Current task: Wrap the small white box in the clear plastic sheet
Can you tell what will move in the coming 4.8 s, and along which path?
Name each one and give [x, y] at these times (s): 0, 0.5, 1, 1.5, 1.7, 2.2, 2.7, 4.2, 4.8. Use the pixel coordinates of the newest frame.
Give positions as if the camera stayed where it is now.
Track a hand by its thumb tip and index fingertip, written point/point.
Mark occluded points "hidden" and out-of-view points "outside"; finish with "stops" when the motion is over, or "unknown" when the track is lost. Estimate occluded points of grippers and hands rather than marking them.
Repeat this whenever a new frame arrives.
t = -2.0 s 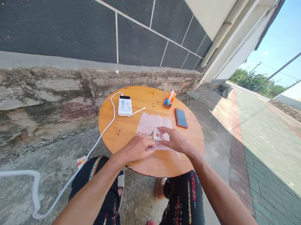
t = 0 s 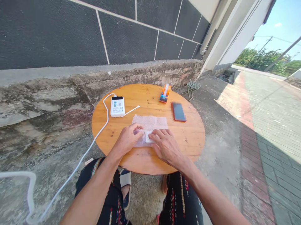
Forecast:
clear plastic sheet: [150, 130] [151, 131] [153, 132] [153, 131] [155, 131] [157, 129] [157, 129] [156, 133] [154, 131]
left hand: [144, 131]/[144, 129] [133, 143]/[129, 141] [141, 139]/[133, 141] [144, 136]/[140, 137] [146, 137]/[143, 139] [149, 137]/[148, 139] [149, 140]/[153, 136] [145, 141]/[153, 144] [149, 141]/[151, 146]
right hand: [153, 144]/[150, 139] [153, 140]/[154, 141] [154, 140]/[155, 142] [154, 140]/[154, 141] [154, 140]/[154, 141] [153, 140]/[154, 141] [154, 141]/[154, 136] [161, 136]/[164, 139] [159, 133]/[161, 132]

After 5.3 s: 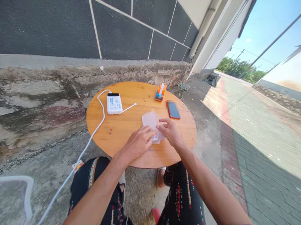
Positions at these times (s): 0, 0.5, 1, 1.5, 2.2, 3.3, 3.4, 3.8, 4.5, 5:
small white box with red print: [155, 136] [155, 136] [153, 136] [153, 134] [154, 136] [154, 135] [155, 137] [157, 139] [158, 141] [158, 142]
clear plastic sheet: [153, 127] [152, 127] [152, 128] [152, 126] [157, 131] [155, 130] [156, 129] [157, 131] stops
left hand: [150, 138]/[157, 137] [150, 138]/[156, 140] [149, 138]/[157, 128] [155, 134]/[154, 131] [153, 137]/[157, 128] [152, 136]/[158, 133] [152, 136]/[157, 133] [154, 137]/[158, 136] [156, 140]/[159, 136] [157, 141]/[160, 137]
right hand: [157, 125]/[160, 122] [156, 127]/[158, 119] [158, 138]/[157, 121] [160, 138]/[160, 119] [168, 127]/[161, 121] [163, 127]/[159, 127] [164, 130]/[158, 129] [159, 149]/[158, 133] [169, 137]/[166, 133] [166, 138]/[162, 132]

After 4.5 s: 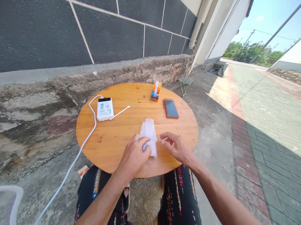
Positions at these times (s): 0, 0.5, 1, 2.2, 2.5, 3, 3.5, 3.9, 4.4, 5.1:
small white box with red print: [149, 148] [150, 148] [150, 150] [149, 145] [146, 146] [146, 146] [147, 145] [148, 144] [150, 136] [147, 143]
left hand: [146, 146]/[151, 141] [148, 147]/[152, 142] [147, 147]/[151, 143] [143, 148]/[147, 139] [144, 147]/[148, 141] [141, 135]/[141, 140] [143, 135]/[140, 139] [143, 136]/[139, 140] [135, 131]/[139, 131] [147, 144]/[149, 138]
right hand: [162, 142]/[159, 137] [158, 143]/[154, 136] [151, 157]/[148, 145] [150, 143]/[148, 142] [147, 154]/[149, 145] [148, 153]/[150, 146] [148, 154]/[150, 145] [148, 151]/[150, 143] [147, 137]/[146, 128] [157, 129]/[155, 132]

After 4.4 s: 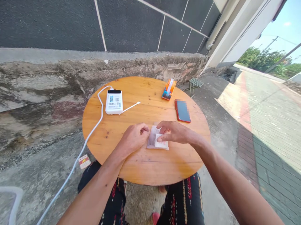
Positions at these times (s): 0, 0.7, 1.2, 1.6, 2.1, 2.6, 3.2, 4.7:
small white box with red print: [161, 139] [159, 148] [159, 149] [159, 149] [160, 149] [161, 153] [160, 153] [161, 150]
clear plastic sheet: [158, 138] [159, 145] [159, 146] [159, 146] [159, 146] [159, 149] [159, 150] [160, 147]
left hand: [146, 132]/[150, 132] [159, 149]/[161, 143] [157, 149]/[162, 142] [156, 150]/[162, 143] [157, 149]/[162, 141] [156, 153]/[162, 147] [156, 153]/[162, 147] [157, 151]/[165, 143]
right hand: [158, 140]/[157, 130] [170, 133]/[167, 135] [159, 129]/[160, 131] [164, 131]/[163, 132] [162, 136]/[159, 134] [160, 135]/[156, 134] [156, 135]/[151, 137] [161, 132]/[159, 133]

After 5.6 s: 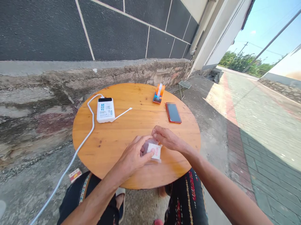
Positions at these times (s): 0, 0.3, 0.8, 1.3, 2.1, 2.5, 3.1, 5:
left hand: [152, 151]/[154, 140] [151, 151]/[153, 145] [150, 150]/[146, 137] [150, 149]/[151, 143] [151, 148]/[151, 145] [149, 147]/[151, 142] [145, 149]/[145, 137] unknown
right hand: [155, 135]/[154, 138] [155, 135]/[155, 138] [158, 138]/[157, 141] [158, 139]/[156, 142] [158, 144]/[154, 148] [154, 154]/[149, 149] [155, 165]/[164, 137] [166, 135]/[158, 124]

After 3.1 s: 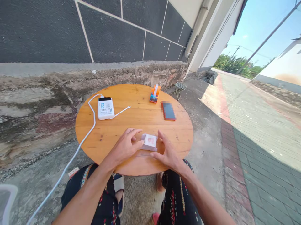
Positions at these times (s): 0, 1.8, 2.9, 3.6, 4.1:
clear plastic sheet: [150, 142] [151, 142] [152, 140] [150, 140] [156, 142]
right hand: [151, 154]/[159, 131] [160, 128]/[154, 120] [165, 128]/[156, 120] [161, 133]/[154, 123] [180, 130]/[169, 121]

